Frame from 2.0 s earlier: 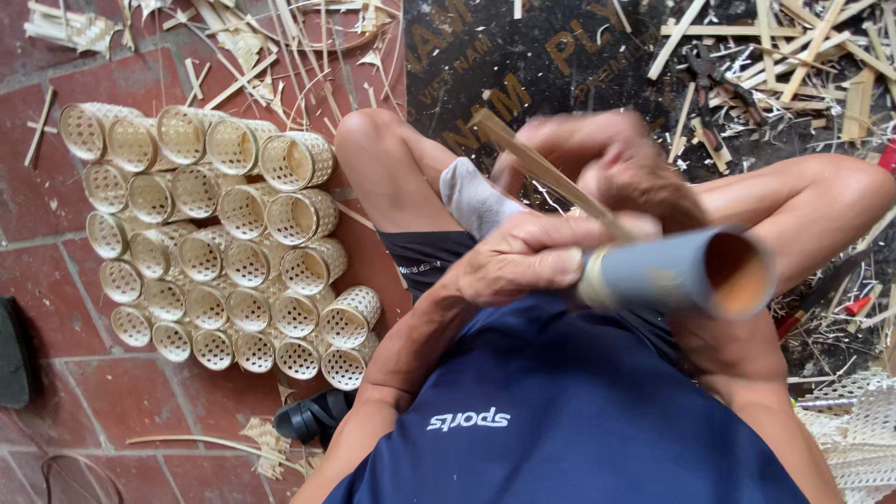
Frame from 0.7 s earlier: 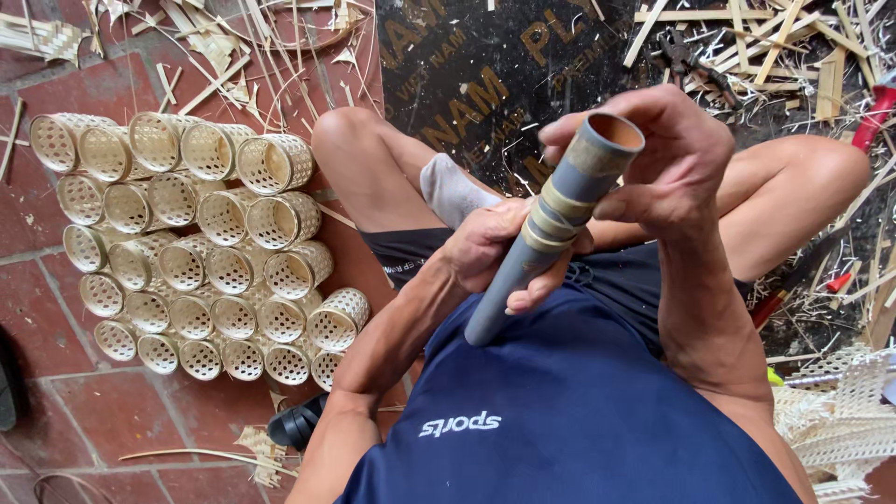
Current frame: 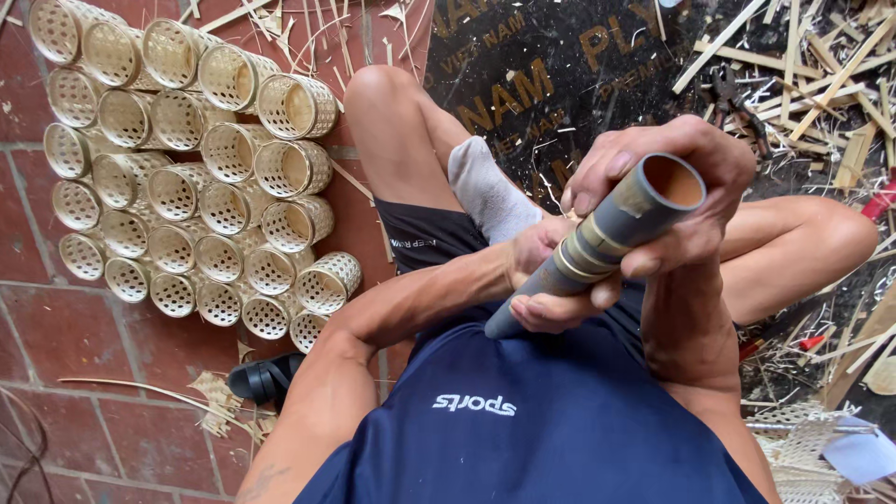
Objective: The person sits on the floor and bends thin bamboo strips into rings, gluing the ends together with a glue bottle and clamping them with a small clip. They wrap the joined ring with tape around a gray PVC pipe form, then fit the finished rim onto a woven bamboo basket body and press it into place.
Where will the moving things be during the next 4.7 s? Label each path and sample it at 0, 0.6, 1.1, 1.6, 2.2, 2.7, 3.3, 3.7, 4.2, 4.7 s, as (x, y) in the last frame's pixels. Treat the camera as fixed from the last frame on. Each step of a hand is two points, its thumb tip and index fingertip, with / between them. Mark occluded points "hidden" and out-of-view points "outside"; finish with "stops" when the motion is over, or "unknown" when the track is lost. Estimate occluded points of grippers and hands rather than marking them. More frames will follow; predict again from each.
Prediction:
gray PVC pipe: (591, 245) (580, 145) (473, 40) hidden hidden hidden hidden (493, 87) stops
thin bamboo rim strip: (588, 248) (699, 111) (687, 140) (543, 260) (575, 273) (570, 276) (570, 279) (573, 257) (562, 222) (551, 191)
left hand: (598, 231)/(616, 297) (575, 146)/(559, 166) (526, 60)/(522, 16) (504, 225)/(515, 201) (556, 318)/(564, 278) (558, 311)/(568, 278) (559, 319)/(565, 288) (545, 305)/(559, 280) (516, 269)/(507, 234) (536, 247)/(530, 204)
right hand: (636, 260)/(632, 154) (658, 154)/(660, 153) (674, 216)/(681, 209) (578, 253)/(594, 231) (584, 298)/(605, 275) (584, 304)/(602, 285) (584, 306)/(597, 289) (564, 295)/(581, 288) (522, 265)/(517, 264) (550, 234)/(555, 235)

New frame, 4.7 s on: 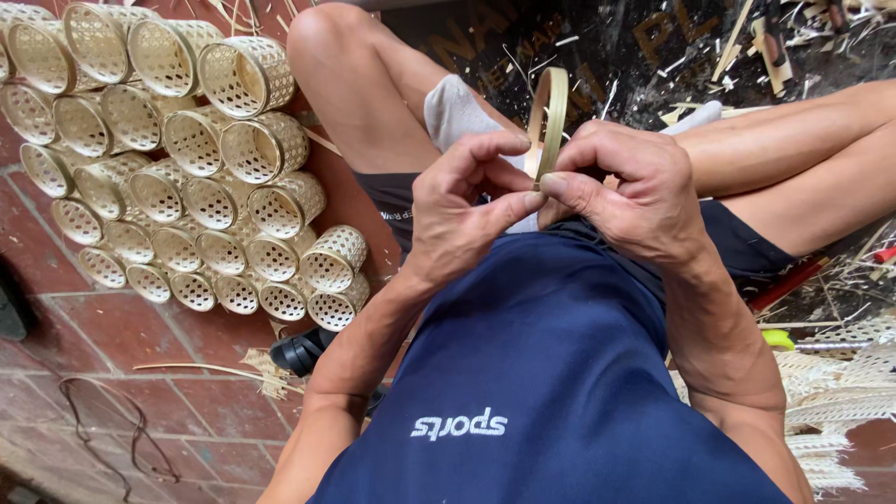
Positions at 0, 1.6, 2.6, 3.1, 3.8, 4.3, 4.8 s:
thin bamboo rim strip: (547, 123) (470, 66) (533, 102) (559, 103) (506, 135) (616, 125) (661, 60)
glue bottle with red cap: hidden outside (706, 147) (714, 145) outside outside outside
left hand: (536, 199)/(523, 144) (507, 133)/(492, 80) (557, 177)/(559, 122) (572, 178)/(575, 127) (506, 178)/(498, 150) (605, 170)/(605, 135) (662, 127)/(657, 92)
right hand: (551, 182)/(558, 182) outside (712, 172)/(669, 118) (699, 165)/(708, 100) outside unknown

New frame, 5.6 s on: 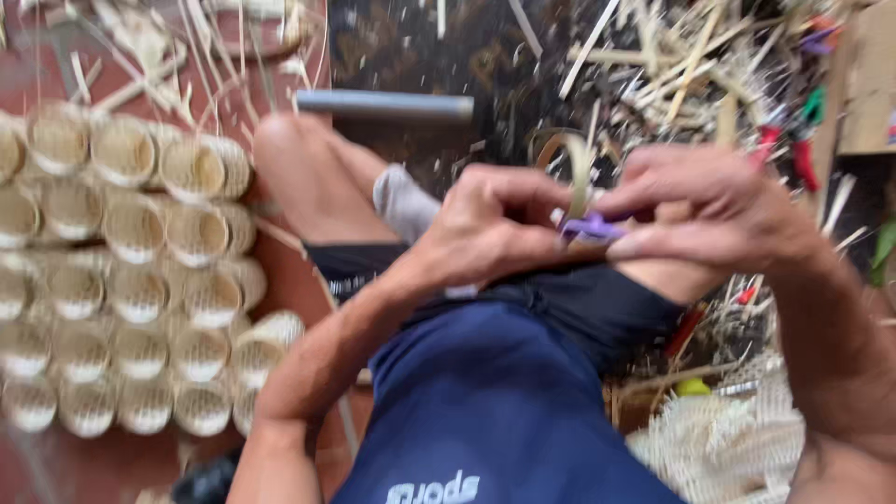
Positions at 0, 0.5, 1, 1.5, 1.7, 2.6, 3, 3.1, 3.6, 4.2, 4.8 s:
gray PVC pipe: (385, 105) (385, 105) (385, 105) (385, 105) (385, 105) (385, 105) (385, 105) (385, 105) (385, 105) (385, 105) (413, 114)
thin bamboo rim strip: (564, 175) (540, 264) (538, 332) (540, 298) (554, 280) (574, 251) (571, 263) (572, 257) (571, 231) (594, 188) hidden
small purple clip: (592, 228) (596, 254) (543, 280) (550, 243) (564, 231) (586, 203) (588, 211) (588, 206) (562, 180) (592, 179) hidden
left hand: (571, 249)/(582, 218) (520, 265)/(526, 216) (531, 309)/(550, 282) (541, 273)/(555, 249) (546, 267)/(575, 237) (579, 234)/(603, 202) (573, 236)/(597, 212) (574, 232)/(600, 209) (576, 200)/(575, 180) (577, 159)/(570, 158) (451, 147)/(462, 111)
right hand: (624, 255)/(598, 212) (640, 237)/(586, 246) (535, 252)/(522, 272) (599, 267)/(559, 281) (579, 269)/(568, 267) (610, 240)/(563, 250) (602, 252)/(567, 275) (607, 248)/(565, 266) (615, 239)/(593, 258) (614, 190)/(597, 172) unknown

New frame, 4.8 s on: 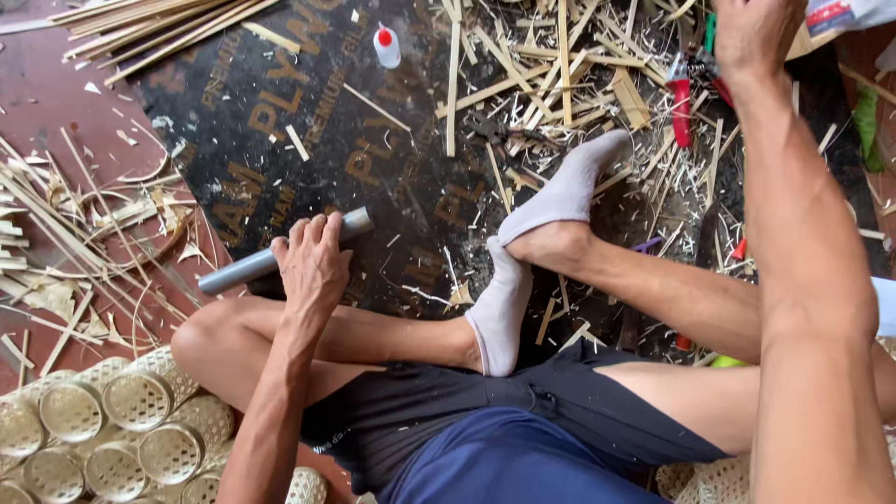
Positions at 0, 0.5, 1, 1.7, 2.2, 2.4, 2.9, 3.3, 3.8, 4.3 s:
gray PVC pipe: (284, 252) (196, 231) (88, 235) (130, 256) stops
dark metal pliers: (507, 137) (507, 137) (507, 137) (507, 137) (507, 137) (485, 106) hidden hidden hidden hidden
left hand: (349, 251)/(338, 216) (242, 219)/(253, 206) (150, 241)/(161, 223) outside outside (403, 493)/(401, 477) (382, 314)/(385, 297) (374, 277)/(369, 271) (398, 294)/(395, 284) outside

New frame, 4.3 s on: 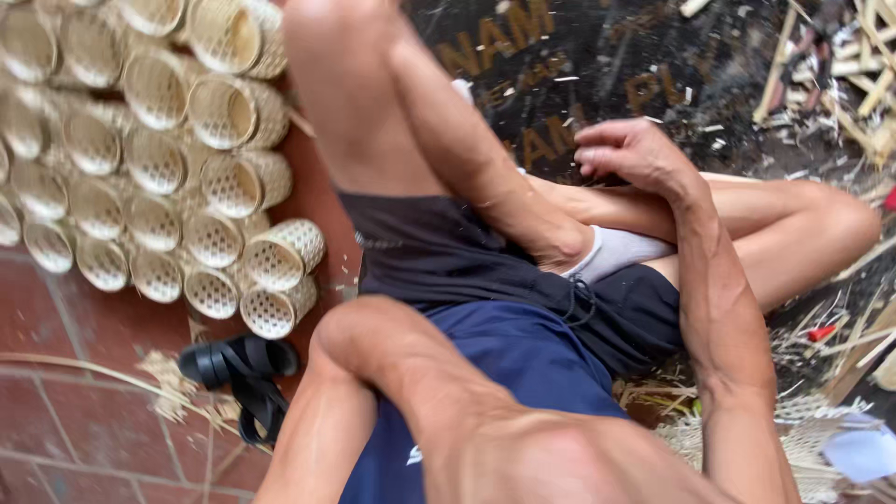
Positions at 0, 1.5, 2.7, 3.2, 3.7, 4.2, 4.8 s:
woven cane mesh strip: hidden hidden outside (574, 151) (671, 130) (754, 188) (742, 214)
large dark scissors: hidden hidden hidden hidden hidden (709, 379) (812, 399)
left hand: outside (470, 66)/(463, 58) (583, 163)/(599, 142) (637, 183)/(643, 172) (656, 179)/(686, 182) (772, 272)/(789, 277) (792, 310)/(809, 294)
right hand: (614, 132)/(607, 122) (708, 102)/(728, 82) outside (774, 271)/(762, 256) (602, 380)/(627, 376) (657, 392)/(688, 390) (768, 406)/(768, 359)

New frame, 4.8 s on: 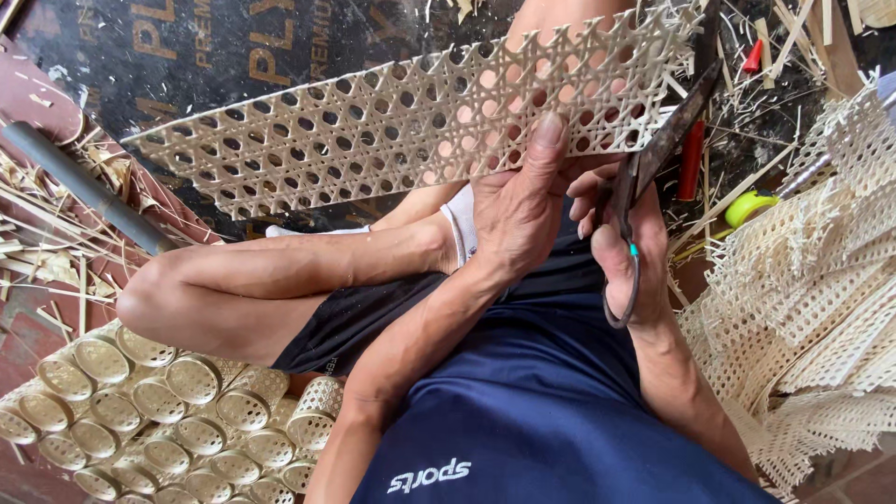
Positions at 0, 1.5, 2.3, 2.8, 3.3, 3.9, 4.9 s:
woven cane mesh strip: (427, 119) (364, 102) (387, 196) (425, 194) (426, 192) (435, 186) (422, 126)
large dark scissors: (644, 175) (633, 223) hidden hidden (637, 267) (666, 180) (653, 213)
left hand: (543, 134)/(559, 98) (514, 129)/(528, 143) (302, 111)/(297, 85) (363, 95)/(365, 57) (403, 64)/(404, 65) (491, 131)/(505, 96) outside
right hand: (599, 226)/(597, 173) (625, 246)/(649, 207) (289, 47)/(283, 39) (368, 7)/(407, 55) (623, 277)/(656, 246) (680, 200)/(708, 140) (638, 239)/(670, 197)

